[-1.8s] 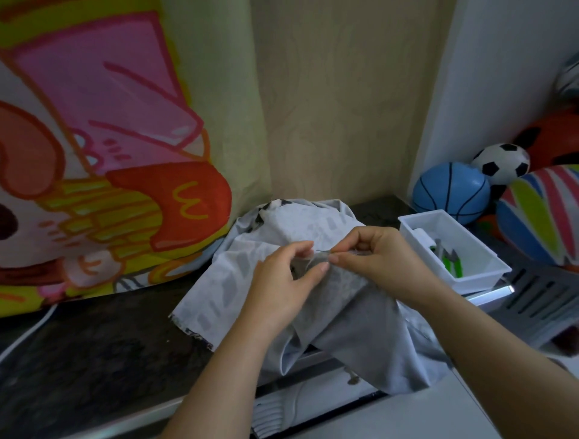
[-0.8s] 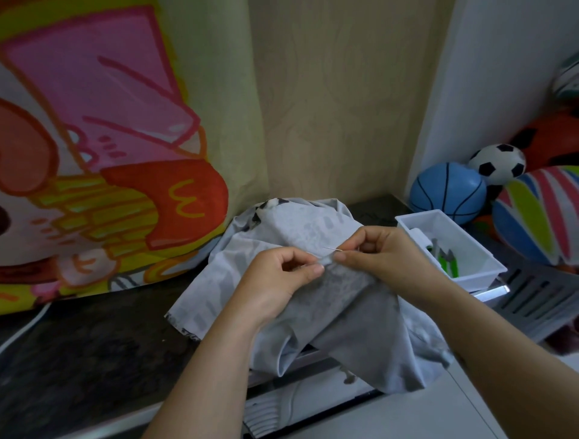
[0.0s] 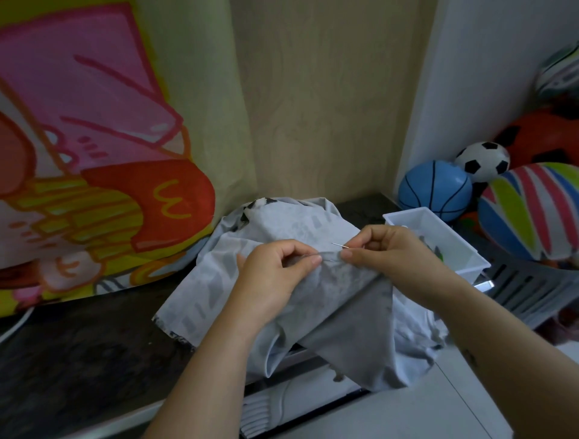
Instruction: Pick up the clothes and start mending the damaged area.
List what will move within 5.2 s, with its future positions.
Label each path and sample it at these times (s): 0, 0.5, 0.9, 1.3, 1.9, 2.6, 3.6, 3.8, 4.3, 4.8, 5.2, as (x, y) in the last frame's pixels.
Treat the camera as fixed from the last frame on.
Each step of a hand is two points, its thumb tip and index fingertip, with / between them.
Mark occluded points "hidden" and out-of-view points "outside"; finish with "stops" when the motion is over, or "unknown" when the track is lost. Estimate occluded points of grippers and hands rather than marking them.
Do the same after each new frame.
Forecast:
sewing needle with white thread: (342, 245) (340, 260) (335, 265) (333, 264) (329, 264) (351, 206) (334, 252) (330, 254) (358, 209) (341, 240) (348, 258)
left hand: (327, 252)/(330, 250) (327, 261)/(333, 253) (326, 263)/(333, 259) (325, 267)/(329, 274) (327, 267)/(334, 276) (316, 252)/(323, 264) (313, 250)/(320, 259) (313, 252)/(321, 262) (305, 249)/(312, 257) (303, 245)/(307, 251) (320, 263)/(323, 266)
right hand: (339, 253)/(344, 252) (346, 258)/(337, 262) (341, 263)/(332, 268) (340, 261)/(331, 266) (339, 259)/(324, 264) (356, 197)/(357, 203) (317, 269)/(323, 265) (321, 256)/(325, 263) (354, 204)/(369, 221) (336, 243)/(330, 235) (341, 261)/(349, 269)

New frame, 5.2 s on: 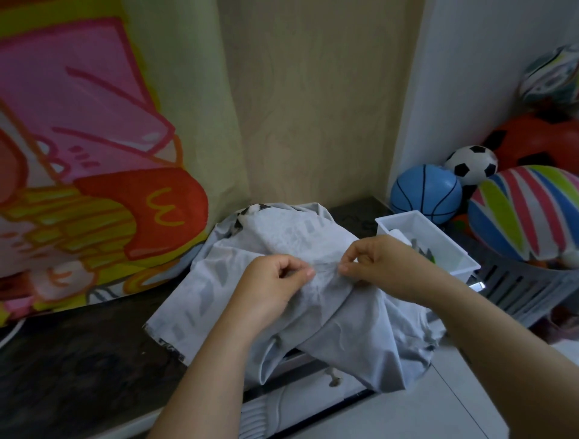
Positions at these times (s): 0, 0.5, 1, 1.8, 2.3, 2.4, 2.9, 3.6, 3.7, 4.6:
sewing needle with white thread: (340, 262) (322, 271) (317, 278) (307, 266) (320, 244) (327, 244) (372, 208) (331, 259) (328, 266) (320, 265)
left hand: (312, 268)/(315, 271) (309, 265)/(313, 267) (310, 264)/(311, 267) (293, 248)/(301, 248) (317, 253)/(322, 255) (321, 256)/(329, 258) (319, 263)/(325, 268) (322, 273)/(326, 274) (321, 276)/(323, 275) (318, 275)/(321, 276)
right hand: (333, 266)/(341, 273) (332, 271)/(318, 290) (326, 281)/(316, 299) (308, 267)/(308, 268) (326, 239)/(328, 259) (320, 249)/(321, 267) (377, 203)/(369, 214) (340, 255)/(326, 254) (340, 260)/(324, 261) (339, 263)/(313, 264)

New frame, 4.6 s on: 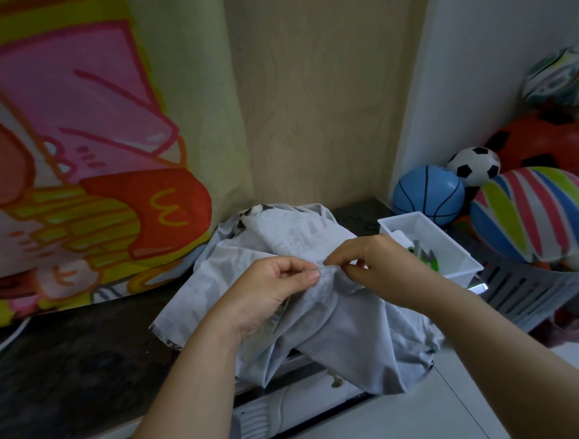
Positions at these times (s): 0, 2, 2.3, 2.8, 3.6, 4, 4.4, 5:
sewing needle with white thread: (323, 265) (374, 161) (323, 245) (338, 256) (313, 282) (313, 281) (317, 274) (305, 262)
left hand: (321, 275)/(324, 276) (277, 264)/(281, 273) (291, 249)/(295, 251) (305, 265)/(307, 265) (306, 267)/(307, 264) (305, 268)/(306, 265) (315, 270)/(321, 270) (302, 257)/(305, 252)
right hand: (342, 263)/(316, 265) (355, 171)/(346, 170) (316, 256)/(316, 262) (336, 262)/(334, 267) (315, 281)/(312, 293) (313, 282)/(312, 291) (316, 275)/(315, 283) (314, 289)/(307, 270)

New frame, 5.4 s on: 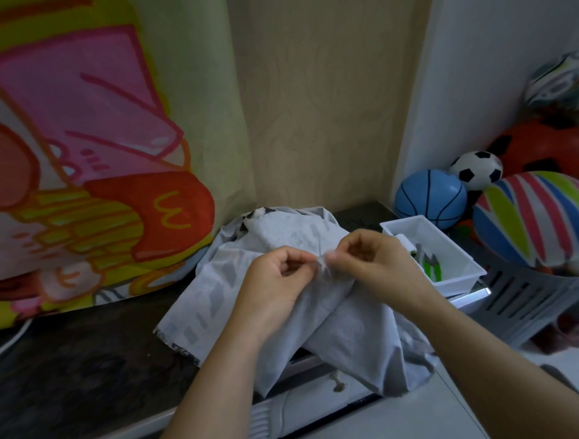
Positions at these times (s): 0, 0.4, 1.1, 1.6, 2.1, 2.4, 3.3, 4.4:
sewing needle with white thread: (320, 248) (360, 223) (364, 232) (332, 256) (335, 282) (332, 274) (332, 283) (394, 190)
left hand: (318, 261)/(322, 258) (330, 275)/(333, 273) (328, 279)/(328, 279) (331, 286)/(337, 281) (329, 289)/(332, 290) (332, 291)/(333, 290) (329, 290)/(333, 291) (297, 272)/(298, 288)
right hand: (321, 250)/(330, 256) (349, 228)/(339, 238) (365, 225)/(360, 236) (335, 258)/(336, 266) (344, 279)/(332, 282) (338, 264)/(325, 267) (338, 282)/(323, 287) (391, 187)/(400, 179)

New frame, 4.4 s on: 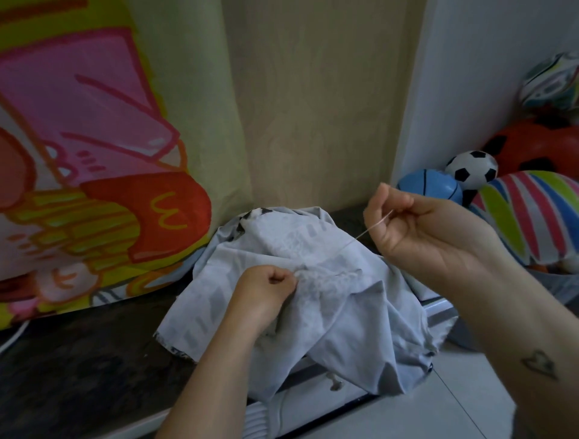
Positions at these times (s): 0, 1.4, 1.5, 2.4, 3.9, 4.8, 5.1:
sewing needle with white thread: (387, 190) (334, 268) (334, 255) (320, 290) (329, 254) (383, 224) (391, 221)
left hand: (293, 272)/(295, 288) (312, 279)/(312, 284) (309, 278)/(309, 280) (308, 277)/(309, 282) (332, 275)/(334, 278) (325, 282)/(326, 293) (326, 284)/(327, 295)
right hand: (385, 187)/(394, 179) (333, 269)/(332, 275) (335, 259)/(334, 266) (321, 293)/(321, 304) (330, 264)/(320, 274) (389, 215)/(384, 224) (396, 211)/(392, 219)

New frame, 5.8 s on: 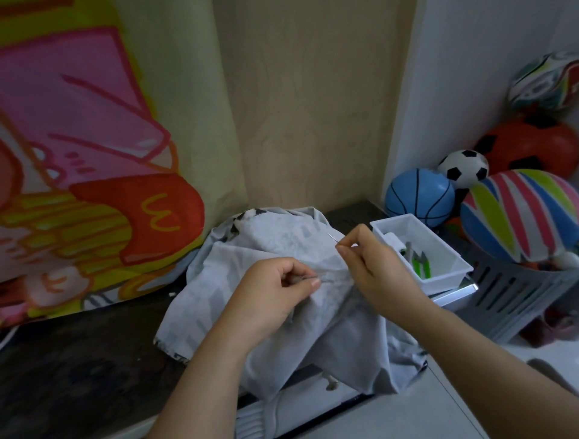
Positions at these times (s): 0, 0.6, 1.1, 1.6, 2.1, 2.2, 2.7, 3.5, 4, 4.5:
sewing needle with white thread: (334, 239) (330, 282) (335, 281) (321, 268) (351, 210) (389, 185) (389, 194) (337, 268) (314, 291) (310, 289)
left hand: (318, 278)/(320, 280) (320, 284)/(321, 290) (321, 286)/(322, 293) (313, 276)/(319, 283) (302, 274)/(304, 287) (298, 277)/(295, 293) (276, 284)/(273, 303) (298, 276)/(300, 280) (298, 275)/(299, 277) (299, 275)/(298, 274)
right hand: (336, 243)/(337, 247) (336, 282)/(326, 287) (339, 280)/(330, 286) (322, 270)/(314, 265) (357, 198)/(361, 206) (386, 183)/(386, 187) (386, 173)/(399, 172) (340, 274)/(341, 277) (315, 293)/(319, 302) (311, 293)/(313, 303)

